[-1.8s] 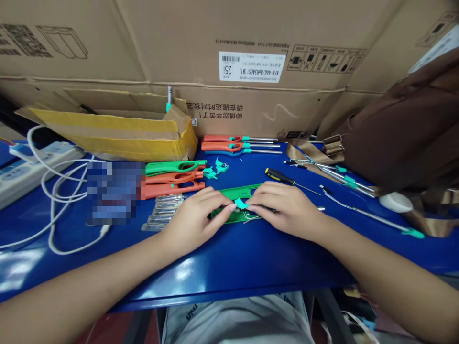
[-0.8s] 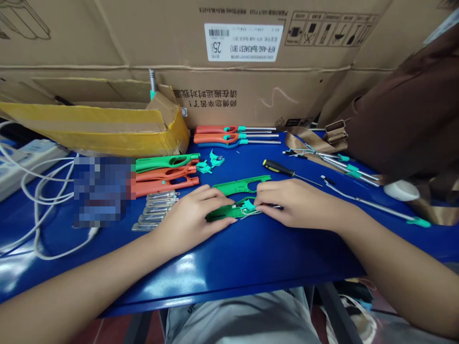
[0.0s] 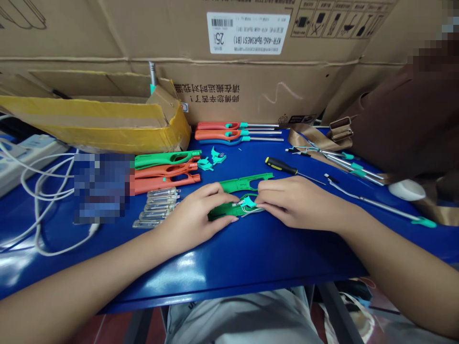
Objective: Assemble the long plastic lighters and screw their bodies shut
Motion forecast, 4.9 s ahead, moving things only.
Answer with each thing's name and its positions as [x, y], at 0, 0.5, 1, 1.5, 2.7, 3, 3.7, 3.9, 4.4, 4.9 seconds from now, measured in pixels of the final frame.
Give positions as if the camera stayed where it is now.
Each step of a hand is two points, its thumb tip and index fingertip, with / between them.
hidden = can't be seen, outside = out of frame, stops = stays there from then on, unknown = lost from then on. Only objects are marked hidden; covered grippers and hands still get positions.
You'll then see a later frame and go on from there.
left hand: [236, 216]/[242, 202] [235, 218]/[240, 205] [233, 220]/[246, 204] [232, 220]/[244, 205] [226, 216]/[239, 203] [227, 215]/[240, 203] [227, 216]/[240, 204] [227, 216]/[240, 204] [230, 218]/[243, 207] [230, 219]/[242, 208]
right hand: [261, 204]/[264, 212] [260, 207]/[264, 213] [263, 208]/[264, 216] [255, 205]/[257, 208] [269, 206]/[264, 211] [271, 204]/[269, 208] [266, 205]/[269, 209] [264, 204]/[270, 207] [262, 204]/[272, 207] [259, 216]/[254, 217]

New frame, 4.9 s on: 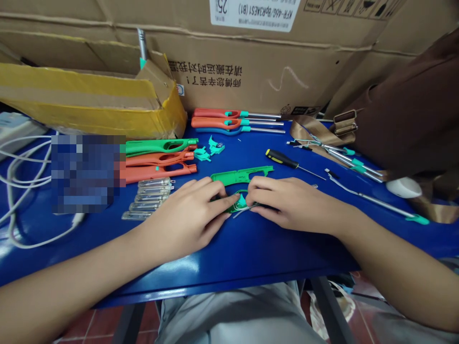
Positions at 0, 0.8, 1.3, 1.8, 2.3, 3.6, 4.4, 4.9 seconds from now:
left hand: [227, 212]/[240, 201] [227, 212]/[240, 200] [229, 213]/[242, 200] [228, 214]/[246, 204] [228, 214]/[243, 208] stops
right hand: [257, 209]/[252, 211] [258, 206]/[253, 208] [256, 205]/[262, 207] [256, 203]/[252, 204] [258, 202]/[254, 204] [248, 205]/[252, 206] [257, 197]/[255, 204] [262, 198]/[259, 203]

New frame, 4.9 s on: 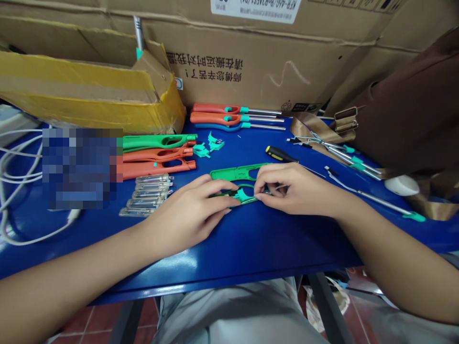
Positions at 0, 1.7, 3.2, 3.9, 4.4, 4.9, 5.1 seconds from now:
metal nozzle tube with wires: hidden [277, 193] [296, 187] stops
clear lighter gas tank: hidden [153, 218] [219, 192] [220, 195] stops
left hand: [227, 208]/[242, 205] [138, 216]/[144, 222] [238, 191]/[233, 197] [237, 193]/[235, 200] [236, 195]/[237, 201] stops
right hand: [262, 195]/[259, 200] [255, 196]/[259, 201] [246, 200]/[247, 199] [243, 202]/[249, 203] stops

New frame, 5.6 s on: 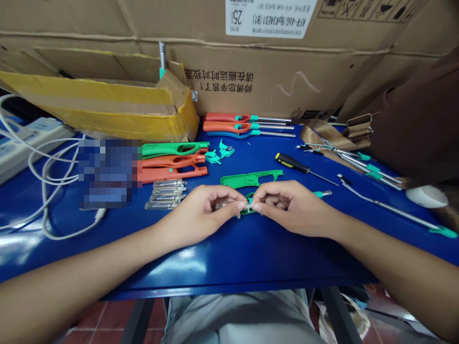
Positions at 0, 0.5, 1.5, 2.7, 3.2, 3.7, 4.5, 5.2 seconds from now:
clear lighter gas tank: [230, 204] [230, 205] [228, 202] [235, 227] [234, 208] stops
left hand: [249, 206]/[250, 209] [252, 205]/[251, 207] [250, 200]/[251, 204] [245, 234]/[232, 220] [236, 212]/[229, 216] [234, 205]/[226, 208] [236, 210]/[236, 206] [236, 212]/[237, 212]
right hand: [252, 205]/[256, 212] [251, 207]/[254, 209] [250, 205]/[253, 206] [260, 214]/[251, 197] stops

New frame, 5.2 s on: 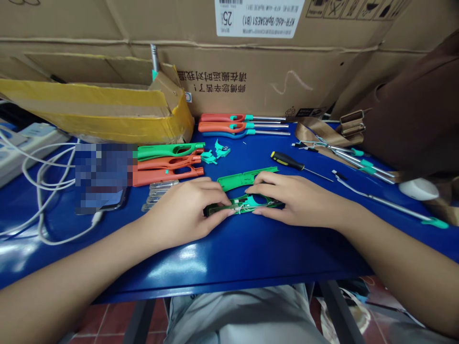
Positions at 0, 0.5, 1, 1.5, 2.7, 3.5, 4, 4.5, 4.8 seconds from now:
right hand: [257, 212]/[247, 197] [254, 212]/[244, 196] [247, 204]/[247, 201] [249, 202]/[249, 202] [251, 205]/[246, 201] [250, 205]/[246, 202] [250, 215]/[245, 212] [255, 206]/[248, 205] [266, 187]/[257, 190]

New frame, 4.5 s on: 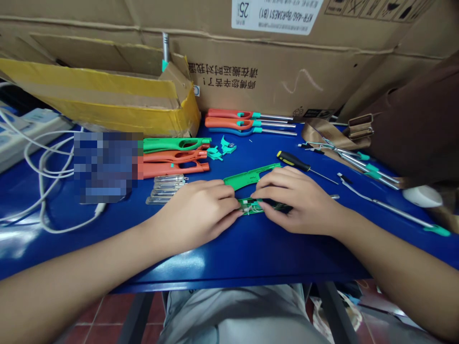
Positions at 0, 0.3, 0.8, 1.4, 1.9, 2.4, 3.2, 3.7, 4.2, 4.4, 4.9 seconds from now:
green lighter shell half with inner parts: [247, 207] [248, 206] [243, 201] [246, 198] [245, 198] [247, 197] [246, 198] [241, 201] stops
green lighter cover half: [251, 177] [251, 177] [251, 177] [251, 177] [251, 177] [252, 175] [248, 186] [242, 193] [240, 194] stops
teal plastic trigger: [256, 205] [258, 202] [258, 202] [252, 196] [251, 194] [251, 193] hidden hidden hidden hidden hidden
metal nozzle tube with wires: [313, 200] [309, 199] [303, 197] [297, 196] [292, 196] [288, 196] [291, 196] [291, 197] [290, 197] [289, 197] [308, 194]
left hand: [243, 213]/[238, 211] [241, 212]/[236, 211] [238, 210]/[241, 197] [238, 205]/[248, 198] [238, 208]/[249, 204] [238, 207]/[247, 201] [235, 193]/[242, 178] [226, 200]/[230, 190] [221, 203]/[228, 194] [220, 204]/[228, 195] [228, 206]/[232, 195]
right hand: [262, 204]/[254, 203] [273, 186]/[264, 188] [275, 198]/[279, 200] [267, 197]/[269, 196] [265, 196]/[266, 199] [274, 182]/[267, 183] [268, 176]/[265, 178] [260, 205]/[251, 187] [261, 204]/[252, 188] [261, 204]/[253, 190] [258, 205]/[247, 188]

